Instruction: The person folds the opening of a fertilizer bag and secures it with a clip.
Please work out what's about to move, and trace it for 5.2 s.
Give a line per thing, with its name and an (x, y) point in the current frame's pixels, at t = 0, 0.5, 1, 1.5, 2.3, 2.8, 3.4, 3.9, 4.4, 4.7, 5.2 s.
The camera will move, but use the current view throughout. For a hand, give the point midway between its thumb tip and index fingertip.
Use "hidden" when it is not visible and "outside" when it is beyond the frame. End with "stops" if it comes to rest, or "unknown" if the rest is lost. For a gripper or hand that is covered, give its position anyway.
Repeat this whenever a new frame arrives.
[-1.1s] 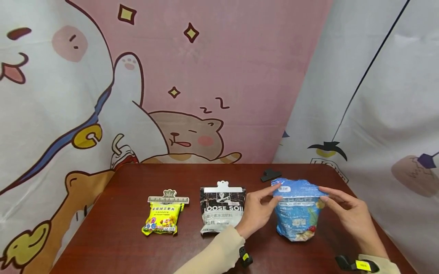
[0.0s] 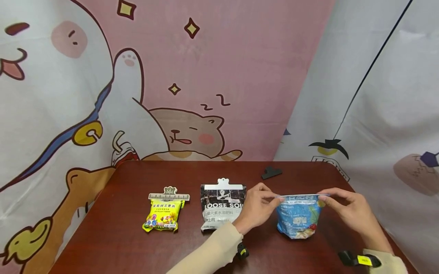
left hand: (288, 200) (300, 197) (307, 198) (304, 198) (300, 199) (298, 199) (295, 199) (290, 199) (289, 198) (289, 199) (286, 190)
right hand: (325, 195) (317, 196) (309, 198) (308, 197) (315, 198) (317, 197) (321, 196) (324, 196) (329, 195) stops

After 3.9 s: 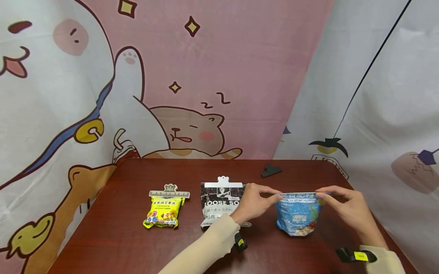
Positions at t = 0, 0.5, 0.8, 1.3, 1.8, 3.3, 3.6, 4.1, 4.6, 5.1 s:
left hand: (289, 197) (288, 196) (287, 196) (285, 187) (280, 174) (279, 169) (275, 173) (276, 173) (277, 172) (278, 168)

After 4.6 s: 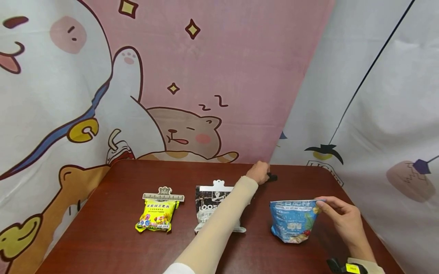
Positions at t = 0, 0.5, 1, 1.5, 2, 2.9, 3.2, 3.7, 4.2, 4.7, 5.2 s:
black bag clip: (271, 177) (271, 174) (278, 171) (283, 171) (287, 172) (299, 184) (302, 189) (305, 193) (306, 195) (306, 196) (302, 194)
left hand: (273, 176) (274, 173) (282, 169) (287, 168) (291, 168) (300, 181) (302, 185) (307, 190) stops

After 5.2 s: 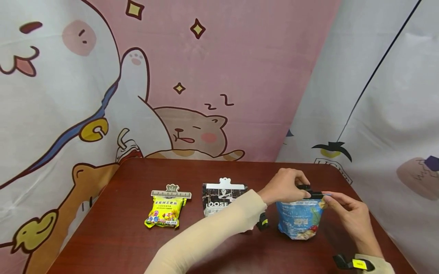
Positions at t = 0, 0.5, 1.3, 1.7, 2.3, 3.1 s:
blue fertilizer bag: (300, 217) (300, 217) (300, 216) (299, 213) (295, 206) (289, 209)
black bag clip: (308, 193) (304, 193) (302, 191) (300, 185) (294, 179) (283, 184)
left hand: (315, 192) (304, 183) (287, 195) (285, 188) (281, 181) (274, 189)
right hand: (330, 195) (330, 194) (329, 193) (325, 188) (317, 181) (305, 188)

